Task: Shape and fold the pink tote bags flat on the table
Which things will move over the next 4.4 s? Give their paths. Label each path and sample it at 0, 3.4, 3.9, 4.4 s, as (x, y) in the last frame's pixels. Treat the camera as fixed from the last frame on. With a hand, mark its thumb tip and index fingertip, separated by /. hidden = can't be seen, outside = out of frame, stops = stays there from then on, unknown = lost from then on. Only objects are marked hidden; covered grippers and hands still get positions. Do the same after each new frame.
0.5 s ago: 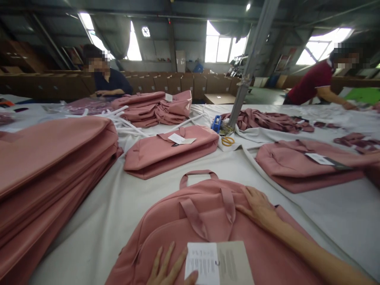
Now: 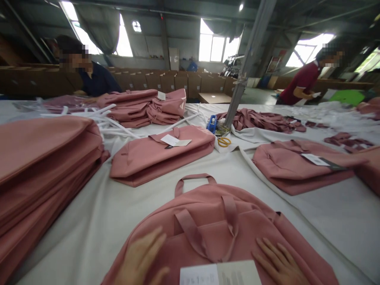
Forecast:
pink tote bag with paper tags: (217, 249) (216, 237) (217, 252) (239, 232)

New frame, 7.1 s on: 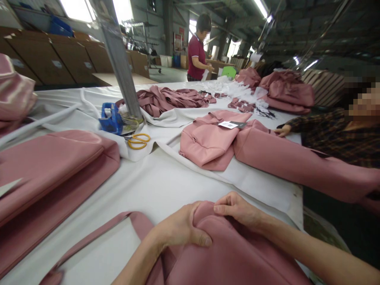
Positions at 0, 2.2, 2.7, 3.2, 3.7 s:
pink tote bag with paper tags: (214, 265) (194, 260) (197, 262) (207, 256) (219, 257)
left hand: (212, 247)/(218, 213) (194, 199)/(204, 217) (180, 230)/(175, 245) (178, 228)/(171, 240) (183, 219)/(178, 214)
right hand: (213, 209)/(223, 219) (209, 212)/(220, 215) (218, 171)/(215, 182) (204, 197)/(199, 197) (221, 197)/(220, 200)

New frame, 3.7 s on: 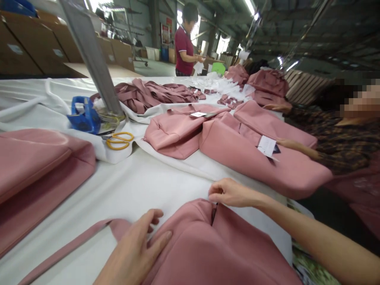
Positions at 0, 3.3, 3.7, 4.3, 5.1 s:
pink tote bag with paper tags: (208, 261) outside outside outside hidden
right hand: (210, 197)/(209, 200) (199, 207)/(211, 210) (173, 243)/(161, 220) (159, 273)/(147, 251) outside

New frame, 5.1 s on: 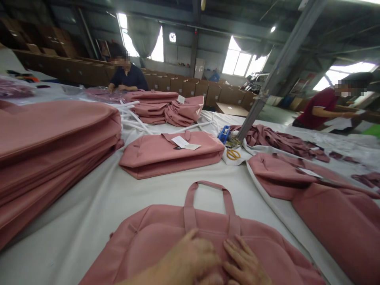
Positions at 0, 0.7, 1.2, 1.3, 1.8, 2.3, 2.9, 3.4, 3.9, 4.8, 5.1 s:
pink tote bag with paper tags: (205, 257) (196, 240) (196, 240) (199, 244) (212, 255) (202, 256) (201, 265) outside outside outside outside
left hand: (210, 238)/(209, 229) (200, 238)/(188, 226) (194, 225)/(181, 217) (193, 224)/(182, 216) (191, 214)/(180, 212) (183, 253)/(196, 225) (183, 236)/(195, 217) (160, 233)/(163, 208) outside outside outside
right hand: (228, 282)/(222, 261) (207, 214)/(200, 204) unknown

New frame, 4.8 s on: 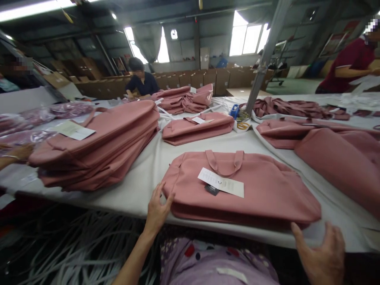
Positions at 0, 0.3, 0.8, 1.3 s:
left hand: (173, 193)/(165, 183) (168, 197)/(168, 201) (179, 179)/(179, 182) (181, 195)/(179, 195)
right hand: (297, 227)/(331, 222) (216, 211)/(213, 200) (211, 191)/(217, 195) (213, 201)/(210, 188)

